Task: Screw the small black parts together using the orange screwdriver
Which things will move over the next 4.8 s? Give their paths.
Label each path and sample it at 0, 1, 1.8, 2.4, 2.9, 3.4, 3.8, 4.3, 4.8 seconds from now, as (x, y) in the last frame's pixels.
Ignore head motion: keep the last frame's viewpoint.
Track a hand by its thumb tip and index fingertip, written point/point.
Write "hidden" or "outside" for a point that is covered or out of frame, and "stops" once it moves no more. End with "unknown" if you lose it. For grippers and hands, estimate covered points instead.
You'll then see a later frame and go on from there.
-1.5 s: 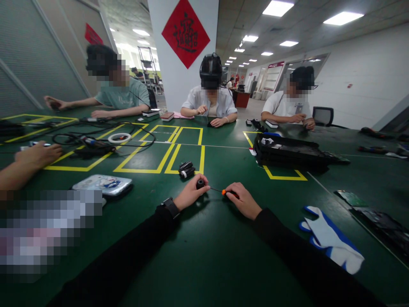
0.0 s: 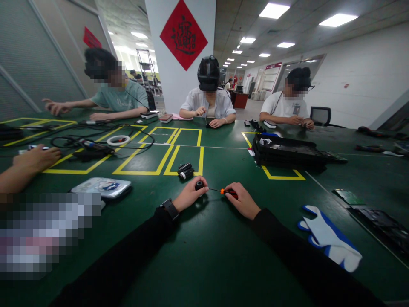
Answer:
right hand: (228, 194)/(225, 192) (226, 194)/(225, 191) (228, 194)/(225, 194) (227, 197)/(226, 193) (227, 195)/(226, 194) (234, 186)/(232, 186) (237, 183)/(232, 185) (239, 183)/(233, 184) (236, 186)/(232, 185)

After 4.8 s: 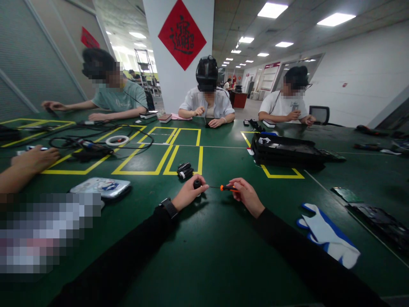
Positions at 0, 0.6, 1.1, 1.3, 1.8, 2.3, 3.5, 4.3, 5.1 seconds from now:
right hand: (235, 185)/(231, 183) (224, 190)/(220, 187) (226, 193)/(223, 187) (226, 193)/(223, 191) (229, 192)/(225, 192) (229, 190)/(225, 192) (228, 194)/(227, 189) stops

